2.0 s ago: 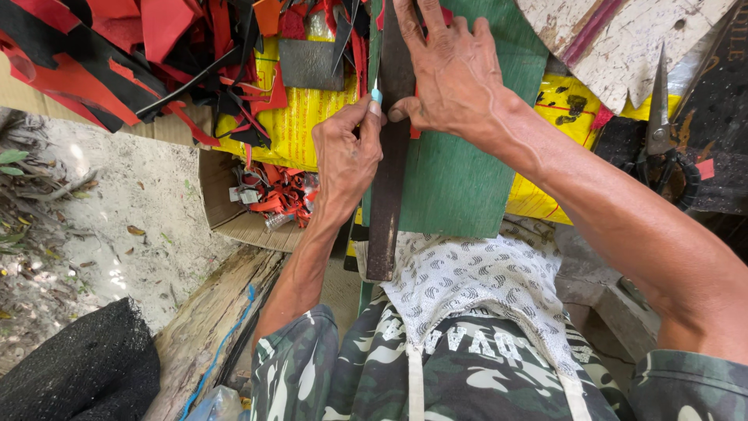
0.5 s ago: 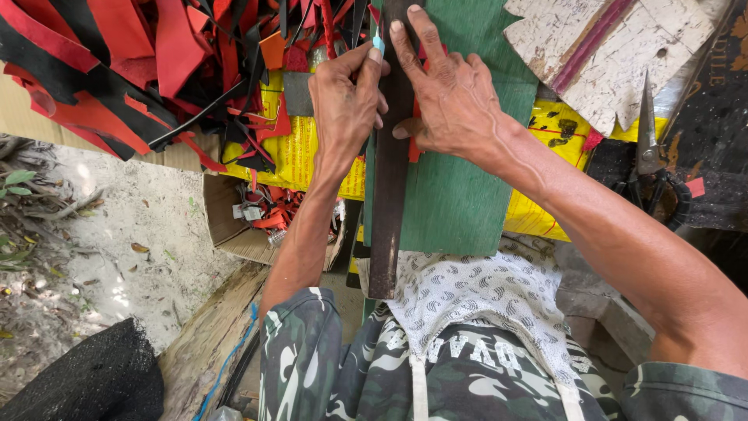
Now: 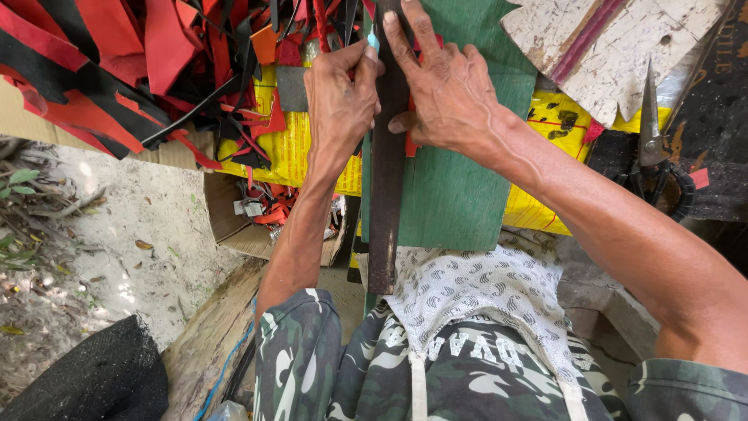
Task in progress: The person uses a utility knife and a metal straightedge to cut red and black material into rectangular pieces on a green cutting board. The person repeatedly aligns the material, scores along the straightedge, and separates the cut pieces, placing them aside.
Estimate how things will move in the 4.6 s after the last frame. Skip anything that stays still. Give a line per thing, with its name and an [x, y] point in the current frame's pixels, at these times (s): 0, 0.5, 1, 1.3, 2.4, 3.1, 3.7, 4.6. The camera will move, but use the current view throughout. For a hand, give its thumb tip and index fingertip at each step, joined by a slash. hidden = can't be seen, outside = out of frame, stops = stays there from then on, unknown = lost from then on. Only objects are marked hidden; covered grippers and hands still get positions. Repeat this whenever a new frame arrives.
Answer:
light blue utility knife: [373, 41] [373, 77] [373, 109] [374, 113] [373, 44] [376, 42] [376, 80] [376, 177]
long dark metal straightedge: [387, 146] [388, 153] [388, 155] [389, 158] [390, 148] [389, 150] [391, 152] [392, 162]
left hand: [372, 41]/[383, 68] [372, 82]/[377, 85] [372, 115]/[375, 112] [372, 120]/[372, 117] [373, 51]/[381, 44] [374, 45]/[379, 72] [376, 78]/[377, 95] [374, 184]/[374, 181]

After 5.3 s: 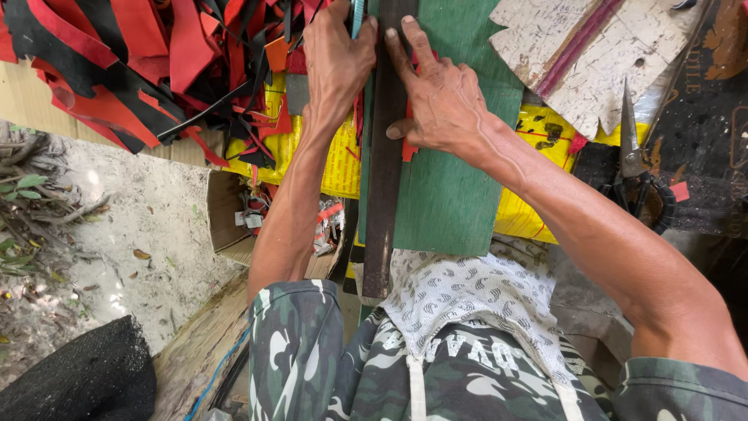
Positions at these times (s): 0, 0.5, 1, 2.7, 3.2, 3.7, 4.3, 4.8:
light blue utility knife: [358, 16] [343, 10] [373, 59] [370, 168] [344, 181] [347, 249] [263, 247] [263, 243]
long dark metal straightedge: [386, 150] [386, 151] [384, 152] [389, 161] [389, 159] [390, 157] [314, 175] [313, 181]
red and black material piece: [409, 108] [410, 107] [409, 106] [413, 106] hidden hidden [424, 88] [404, 113]
left hand: [368, 15]/[356, 25] [356, 18]/[349, 32] [371, 64]/[376, 54] [367, 176]/[369, 168] [349, 191]/[348, 180] [367, 245]/[356, 249] [289, 253]/[288, 238] [288, 248]/[291, 239]

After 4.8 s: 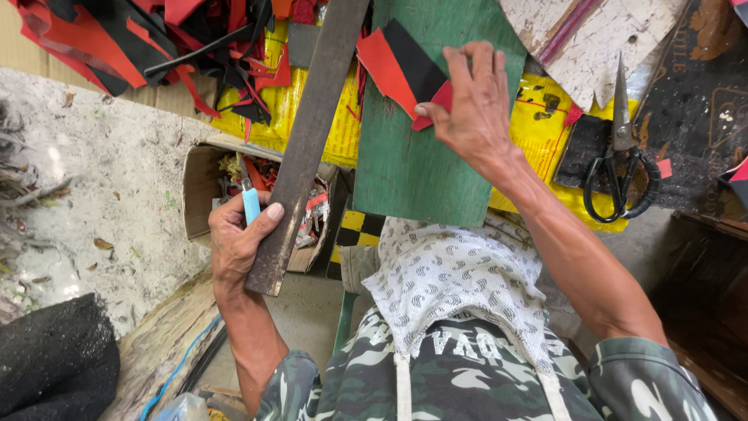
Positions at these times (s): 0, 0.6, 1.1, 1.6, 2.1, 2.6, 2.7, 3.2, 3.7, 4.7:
light blue utility knife: [250, 202] [248, 204] [251, 204] [255, 206] [255, 206] [270, 210] [277, 211] [257, 210] [307, 217] [346, 237]
long dark metal straightedge: [307, 140] [306, 143] [308, 144] [311, 145] [312, 144] [326, 148] [331, 149] [318, 150] [356, 145] [384, 142]
red and black material piece: [404, 74] [404, 48] [404, 47] [401, 48] [397, 46] [399, 51] [399, 51] [399, 52] [407, 53] [418, 55]
left hand: [278, 208]/[280, 201] [275, 210]/[278, 204] [276, 210]/[280, 204] [280, 210]/[284, 204] [280, 212]/[284, 206] [293, 216]/[300, 213] [298, 215]/[303, 213] [279, 216]/[288, 214] [327, 219]/[333, 218] [362, 226]/[363, 227]
right hand: [428, 104]/[449, 59] [430, 69]/[441, 37] [428, 71]/[439, 39] [423, 77]/[435, 43] [416, 75]/[432, 45] [421, 78]/[432, 38] [418, 86]/[423, 31] [416, 100]/[408, 23] [415, 100]/[417, 19] [416, 98]/outside

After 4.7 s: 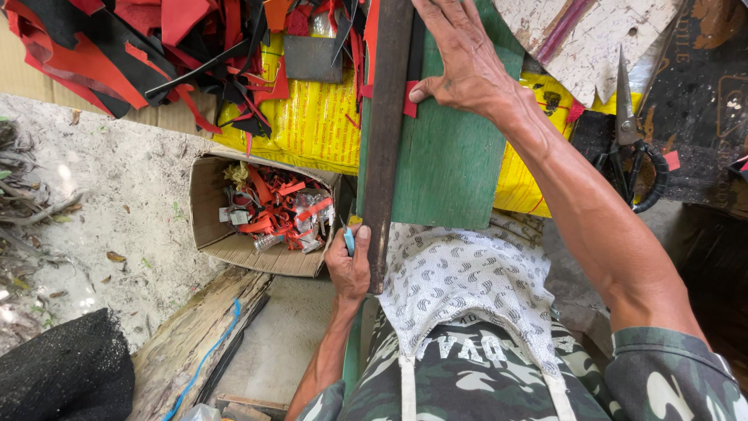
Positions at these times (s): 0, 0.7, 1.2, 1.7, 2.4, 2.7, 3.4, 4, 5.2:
light blue utility knife: [349, 240] [344, 229] stops
right hand: [413, 97]/outside [413, 103]/outside [414, 106]/outside [413, 104]/outside [409, 101]/[424, 11] [402, 141]/[408, 52] [406, 135]/[412, 51] [409, 102]/outside [409, 86]/[410, 7]

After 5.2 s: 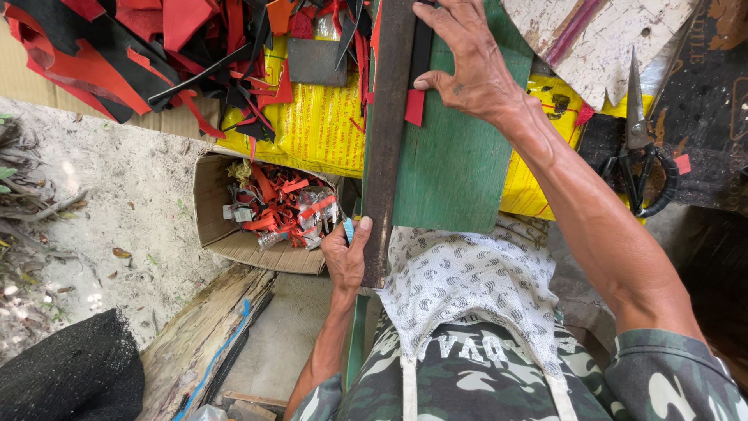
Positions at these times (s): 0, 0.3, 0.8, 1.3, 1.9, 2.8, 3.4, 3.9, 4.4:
light blue utility knife: [348, 229] [350, 228] [350, 227] [350, 227] [351, 226] [374, 31] [375, 23] [374, 26] [372, 78]
long dark metal straightedge: [385, 140] [386, 141] [386, 140] [386, 142] [386, 138] [385, 124] [386, 124] [384, 127] [385, 132]
red and black material piece: [418, 58] [419, 59] [420, 59] [419, 61] [418, 63] [411, 70] [412, 74] [411, 80] [407, 75]
left hand: [365, 220]/[368, 231] [366, 220]/[370, 230] [368, 219]/[371, 228] [366, 219]/[372, 228] [364, 218]/[369, 230] [373, 35]/[374, 24] [373, 23]/[377, 18] [373, 26]/[378, 27] [370, 83]/[371, 80]
right hand: [416, 88]/[418, 8] [415, 89]/[418, 8] [418, 87]/[399, 6] [419, 84]/[398, 7] [407, 88]/[399, 8] [400, 117]/[396, 8] [399, 119]/[395, 9] [397, 117]/[395, 8] [395, 113]/[394, 3]

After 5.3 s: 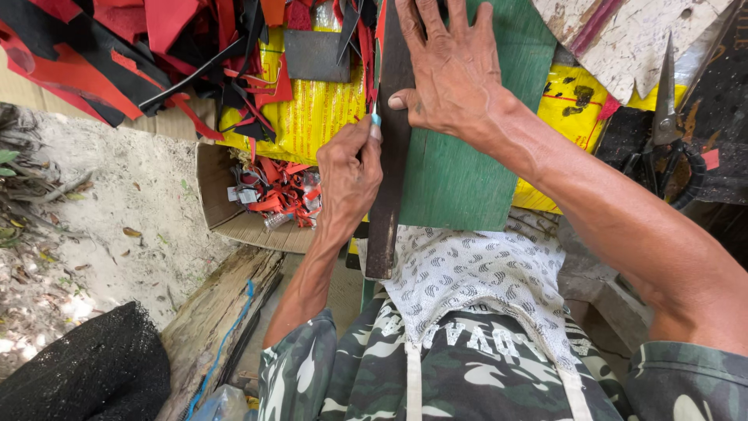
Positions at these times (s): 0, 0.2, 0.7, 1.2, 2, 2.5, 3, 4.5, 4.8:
light blue utility knife: [375, 119] [375, 142] [381, 7] [380, 8] [378, 52] [376, 100] [375, 142] [380, 20] [381, 34]
left hand: [372, 133]/[372, 122] [372, 149]/[372, 136] [379, 14]/[385, 2] [378, 9]/[386, 11] [377, 56]/[376, 66] [374, 107]/[375, 101] [372, 149]/[373, 144] [379, 18]/[378, 41] [379, 39]/[378, 55]

